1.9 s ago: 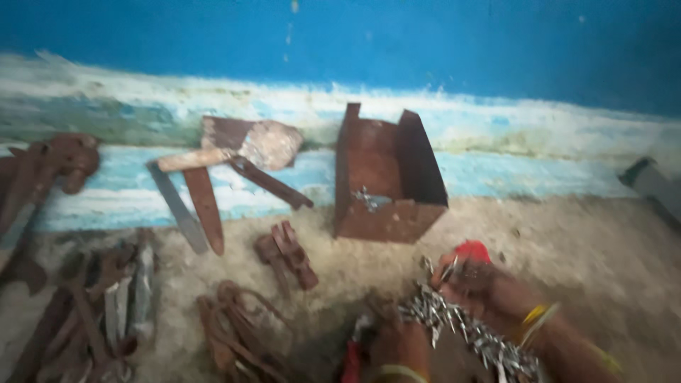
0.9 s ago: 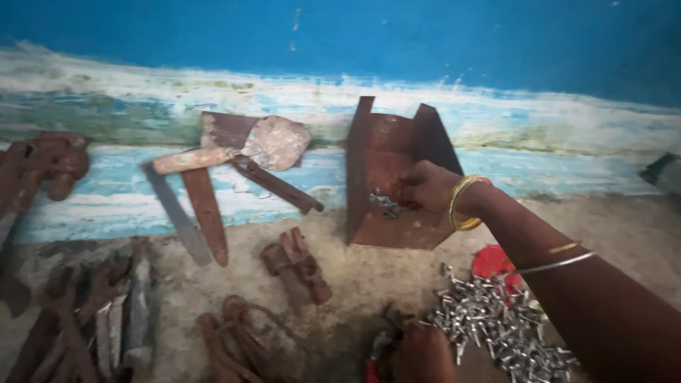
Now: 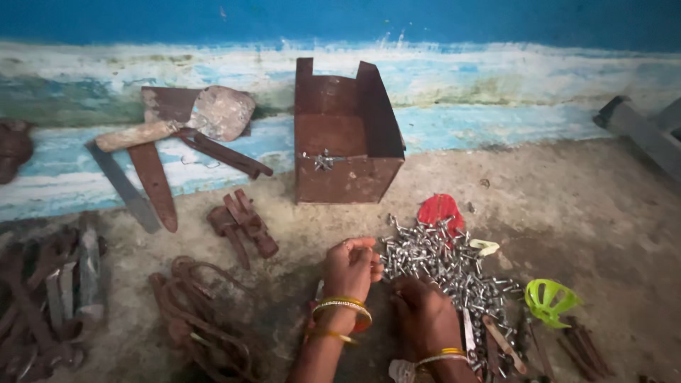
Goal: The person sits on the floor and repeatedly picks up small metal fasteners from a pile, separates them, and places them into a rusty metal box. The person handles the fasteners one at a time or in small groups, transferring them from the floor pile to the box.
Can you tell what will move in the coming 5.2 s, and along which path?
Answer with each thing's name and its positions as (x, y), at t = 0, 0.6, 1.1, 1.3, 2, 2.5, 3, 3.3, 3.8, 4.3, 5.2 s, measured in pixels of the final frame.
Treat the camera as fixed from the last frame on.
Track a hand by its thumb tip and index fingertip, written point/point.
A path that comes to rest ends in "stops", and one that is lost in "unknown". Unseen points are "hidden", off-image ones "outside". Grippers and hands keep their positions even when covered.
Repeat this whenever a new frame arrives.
small bunch of silver screws: hidden (422, 290) (419, 296) (418, 296) (392, 302) (403, 293) (404, 287) (382, 283) (396, 274) (397, 177) hidden
left hand: (368, 249)/(374, 241) (375, 285)/(380, 279) (370, 282)/(375, 276) (370, 273)/(374, 272) (371, 244)/(372, 247) (359, 274)/(362, 267) (363, 246)/(363, 256) (345, 237)/(365, 245) (379, 221)/(404, 229) (335, 216)/(358, 218) (342, 219)/(360, 223)
right hand: (398, 300)/(399, 286) (428, 278)/(420, 273) (404, 301)/(406, 284) (405, 301)/(407, 288) (372, 302)/(379, 289) (409, 276)/(400, 277) (388, 287)/(389, 276) (375, 296)/(379, 285) (407, 263)/(395, 259) (391, 179)/(382, 171) (345, 128)/(338, 126)

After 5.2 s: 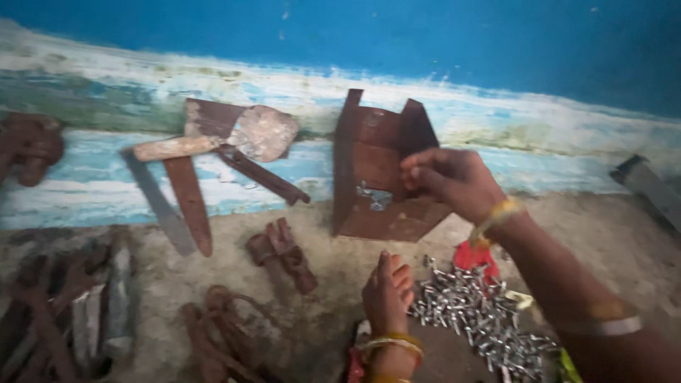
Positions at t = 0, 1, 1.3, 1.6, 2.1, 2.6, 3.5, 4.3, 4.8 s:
small bunch of silver screws: hidden hidden hidden (474, 325) (461, 354) (480, 346) (475, 344) (468, 345) (481, 344)
left hand: (384, 257)/(398, 261) (407, 329)/(411, 313) (409, 322)/(410, 322) (428, 305)/(425, 306) (425, 292)/(429, 305) (434, 339)/(435, 337) (432, 336)/(438, 324) (437, 306)/(433, 302) (436, 329)/(424, 318)
right hand: (417, 173)/(407, 169) (438, 328)/(427, 313) (458, 328)/(443, 318) (478, 325)/(470, 313) (457, 360)/(462, 355) (492, 348)/(478, 329) (475, 331)/(464, 327) (451, 340)/(454, 333) (499, 332)/(492, 335)

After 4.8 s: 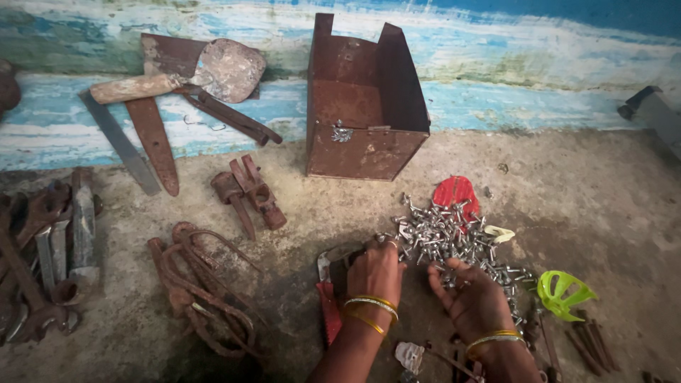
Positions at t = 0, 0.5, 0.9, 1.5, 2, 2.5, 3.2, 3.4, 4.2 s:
small bunch of silver screws: (448, 278) (461, 284) (457, 285) (451, 274) (439, 236) (426, 193) (352, 128) hidden hidden
left hand: (403, 265)/(392, 254) (382, 227)/(390, 238) (419, 277)/(411, 268) (385, 266)/(387, 267) (452, 269)/(450, 263) (371, 196)/(368, 187) (383, 201)/(377, 196) (381, 205)/(378, 198) (386, 247)/(388, 246)
right hand: (466, 266)/(459, 269) (446, 280)/(449, 274) (442, 280)/(445, 273) (462, 263)/(449, 256) (446, 267)/(423, 262) (425, 172)/(419, 164) (343, 107)/(342, 119) (358, 86)/(356, 90) (437, 270)/(431, 244)

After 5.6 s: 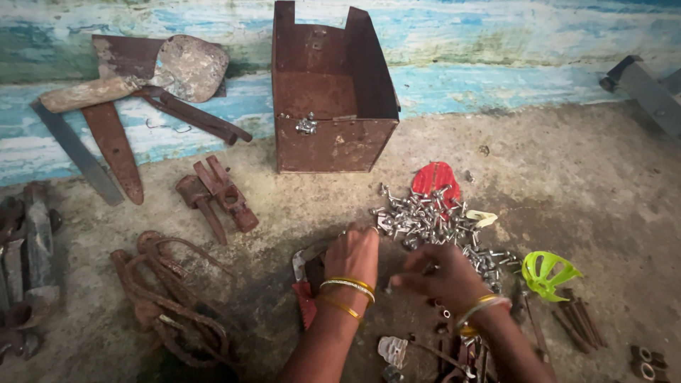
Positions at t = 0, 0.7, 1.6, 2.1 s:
left hand: (367, 243)/(368, 243) (413, 256)/(418, 253) (402, 244)/(398, 250) (391, 220)/(392, 229)
right hand: (399, 282)/(410, 272) (472, 233)/(455, 229) (431, 258)/(434, 247) (430, 242)/(429, 239)

